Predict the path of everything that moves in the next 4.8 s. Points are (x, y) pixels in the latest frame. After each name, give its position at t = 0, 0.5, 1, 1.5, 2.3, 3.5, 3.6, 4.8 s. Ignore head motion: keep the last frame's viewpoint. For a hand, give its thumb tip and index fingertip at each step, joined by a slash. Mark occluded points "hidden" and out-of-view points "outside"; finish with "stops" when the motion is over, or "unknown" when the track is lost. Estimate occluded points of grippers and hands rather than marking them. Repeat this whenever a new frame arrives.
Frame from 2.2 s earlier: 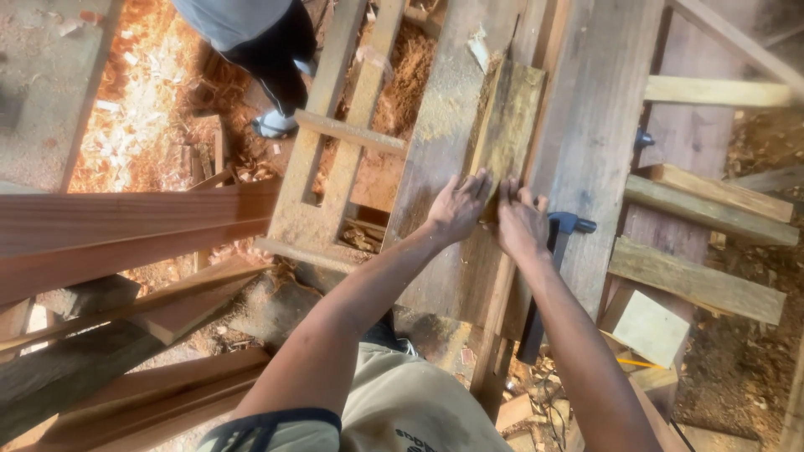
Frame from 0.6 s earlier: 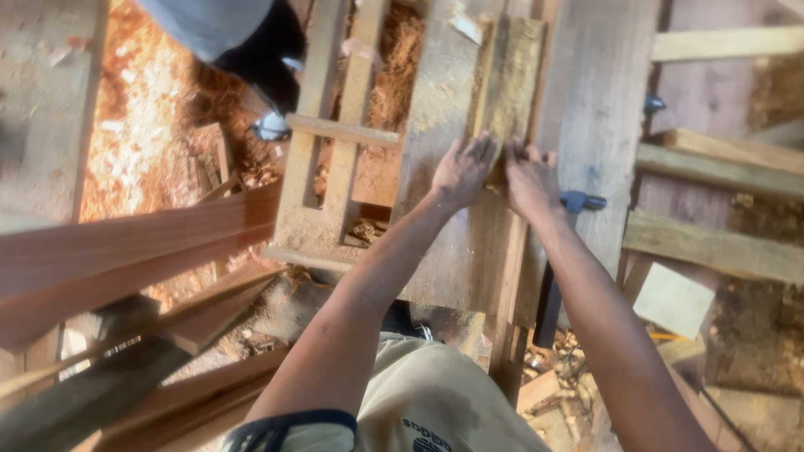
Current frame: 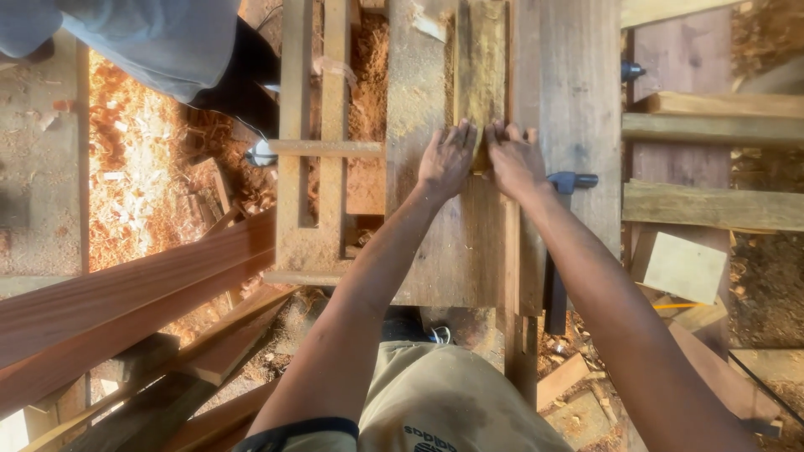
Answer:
short yellowish wooden board: (482, 82) (482, 74) (483, 73) (480, 69) (480, 57) (480, 42) (480, 40) (476, 28)
left hand: (463, 164)/(473, 128) (464, 157)/(473, 122) (462, 156)/(476, 127) (466, 150)/(476, 126) (460, 139)/(471, 118) (386, 166)/(365, 170) (387, 170)/(373, 172) (382, 167)/(374, 168)
right hand: (487, 173)/(492, 130) (490, 167)/(493, 126) (497, 158)/(493, 121) (500, 156)/(489, 123) (504, 138)/(489, 116) (493, 138)/(492, 95) (493, 134)/(493, 92) (489, 118)/(491, 76)

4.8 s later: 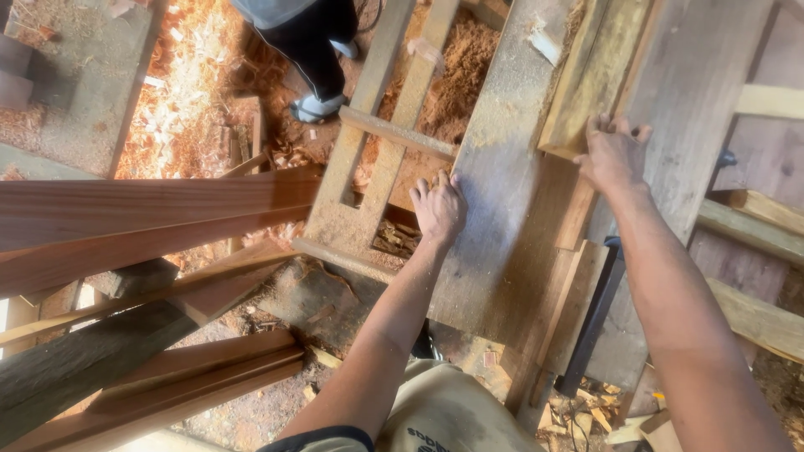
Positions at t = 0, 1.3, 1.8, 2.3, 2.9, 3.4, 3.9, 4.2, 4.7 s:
short yellowish wooden board: (601, 69) (607, 56) (608, 50) (612, 44) (616, 34) (619, 31) (623, 24) (626, 16) outside
right hand: (577, 163)/(595, 122) (580, 150)/(597, 108) (582, 142)/(600, 101) (581, 137)/(600, 116) (584, 124)/(605, 102) (575, 114)/(607, 97) (580, 110)/(606, 91) (589, 108)/(608, 80) (629, 2)/outside

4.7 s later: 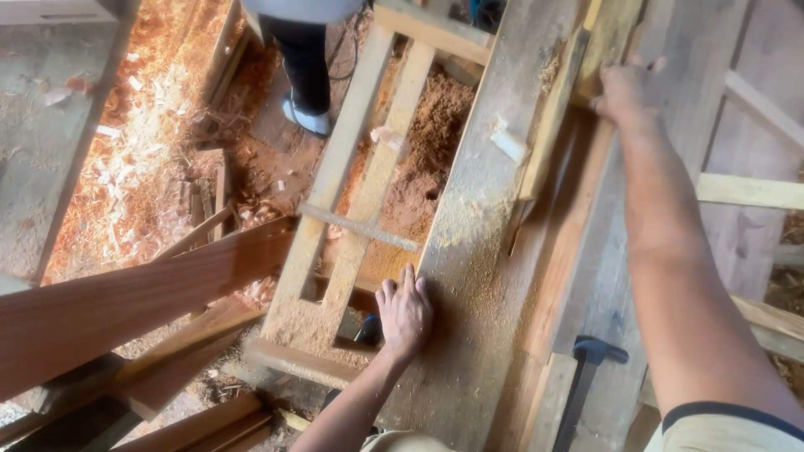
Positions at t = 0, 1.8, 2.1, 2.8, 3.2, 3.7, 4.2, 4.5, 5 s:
short yellowish wooden board: (612, 38) hidden (717, 124) (479, 333) (480, 304) (487, 280) (460, 259) (454, 380) (444, 396)
thin wooden offcut strip: (553, 116) (553, 116) (553, 116) (553, 116) (553, 116) (553, 116) (553, 116) (553, 116) (532, 88)
left hand: (421, 279)/(407, 263) (418, 280)/(405, 262) (418, 287)/(404, 265) (509, 393)/(484, 369) (487, 331)/(473, 324) (490, 302)/(477, 300) (460, 239)/(442, 260) (462, 100)/(455, 124) (555, 57)/(532, 62)

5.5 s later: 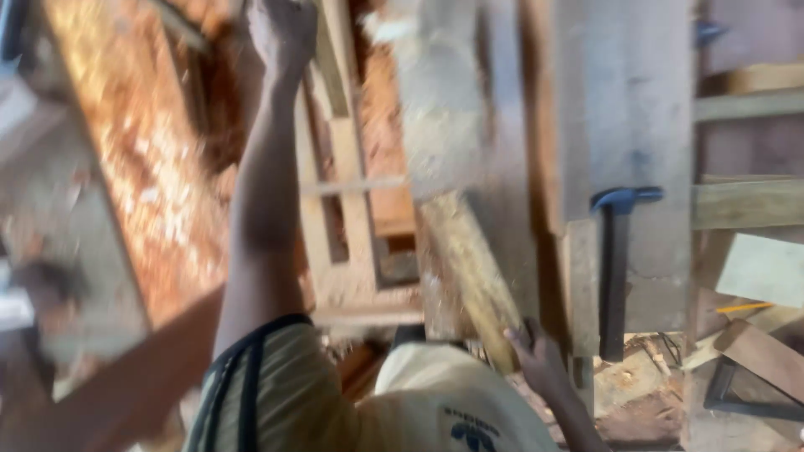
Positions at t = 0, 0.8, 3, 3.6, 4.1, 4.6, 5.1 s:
short yellowish wooden board: (475, 279) (493, 310) outside stops
thin wooden offcut strip: (327, 56) (377, 425) hidden hidden hidden hidden hidden
short dark-stained wooden board: (760, 78) hidden outside (689, 226) (514, 360) (513, 276) (515, 251)
left hand: (299, 11)/(296, 28) (372, 429)/(361, 429) unknown
right hand: (506, 329)/(516, 318) (539, 390)/(536, 402) (758, 60)/outside unknown

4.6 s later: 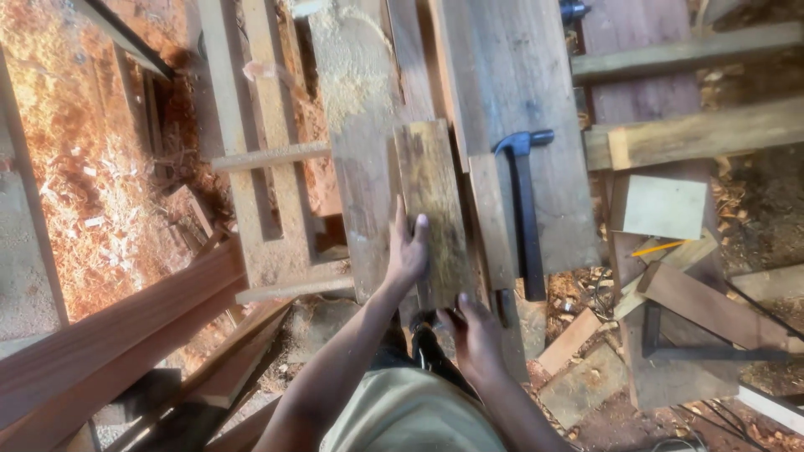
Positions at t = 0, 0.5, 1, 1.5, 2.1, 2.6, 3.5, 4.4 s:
short dark-stained wooden board: (433, 211) (434, 192) (433, 178) (428, 149) (423, 134) (421, 127) (418, 114) (415, 100)
left hand: (423, 214)/(398, 194) (429, 197)/(401, 171) (437, 187)/(402, 160) (432, 154)/(397, 129) (431, 139)/(394, 117) (431, 135)/(394, 112) (428, 121)/(390, 100) (429, 110)/(389, 88)
right hand: (460, 296)/(462, 307) (436, 304)/(434, 284) (451, 276)/(443, 225) (445, 244)/(438, 192) (441, 232)/(435, 178) (438, 227)/(432, 169) (433, 216)/(428, 158) (428, 204)/(422, 143)

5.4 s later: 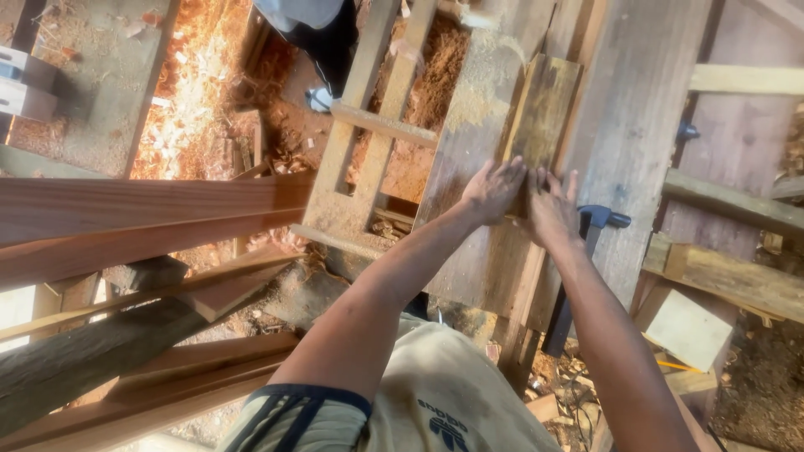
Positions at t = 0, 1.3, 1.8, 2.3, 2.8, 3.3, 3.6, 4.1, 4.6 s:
short dark-stained wooden board: (540, 129) (547, 111) (549, 101) (550, 96) (550, 87) (551, 80) (551, 75) (550, 68) (553, 64)
left hand: (502, 213)/(523, 169) (512, 179)/(530, 150) (514, 170)/(533, 142) (518, 156)/(533, 133) (517, 159)/(524, 146) (520, 149)/(527, 137) (525, 146)/(529, 135) (525, 144)/(526, 140) (531, 137)/(529, 136)
right hand: (509, 226)/(533, 172) (517, 204)/(540, 151) (518, 196)/(541, 142) (520, 186)/(542, 133) (525, 180)/(541, 125) (527, 169)/(545, 120) (532, 167)/(543, 128) (540, 156)/(544, 124) (543, 148)/(547, 116)

